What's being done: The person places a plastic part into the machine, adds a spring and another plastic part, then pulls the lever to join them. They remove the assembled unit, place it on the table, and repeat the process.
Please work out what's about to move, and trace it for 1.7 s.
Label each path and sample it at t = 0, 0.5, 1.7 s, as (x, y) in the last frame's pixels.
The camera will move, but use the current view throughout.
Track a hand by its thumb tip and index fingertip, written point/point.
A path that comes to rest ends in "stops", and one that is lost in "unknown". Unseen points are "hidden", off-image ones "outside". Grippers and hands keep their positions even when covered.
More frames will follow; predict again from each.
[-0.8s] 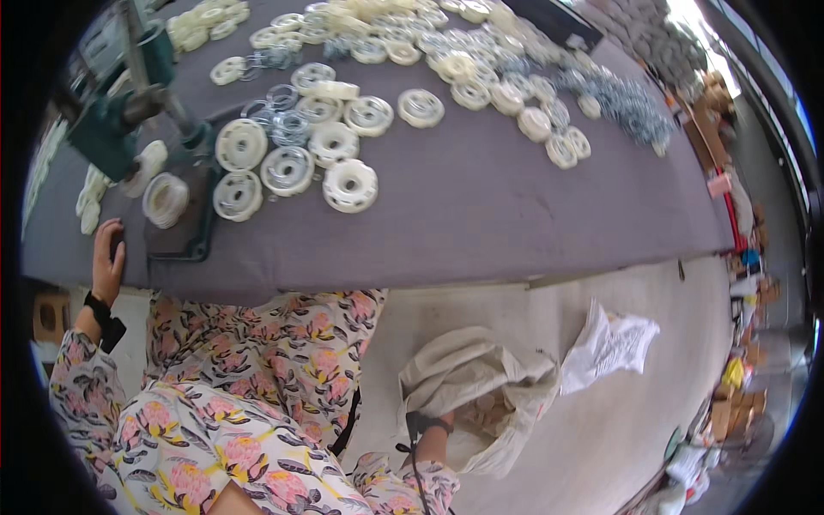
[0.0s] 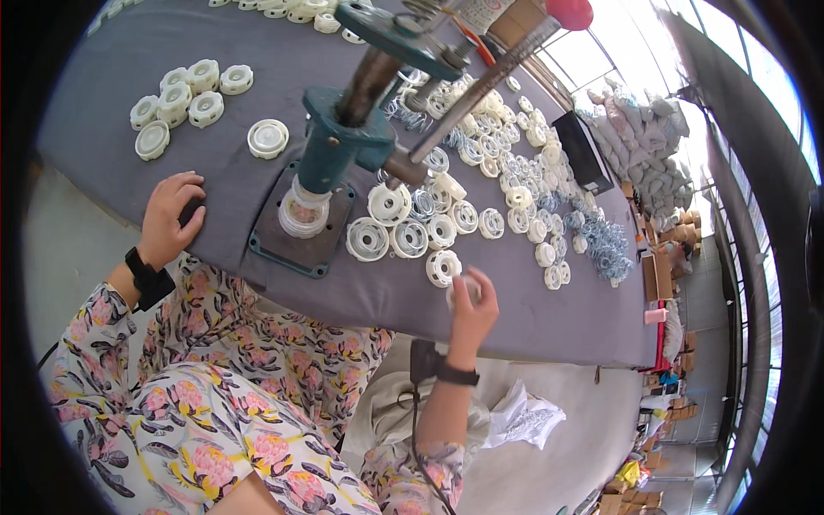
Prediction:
white round plastic part: (461, 294) (417, 238) (394, 211)
right hand: (457, 280)/(467, 272) (415, 245)/(421, 224) (387, 269)/(405, 232)

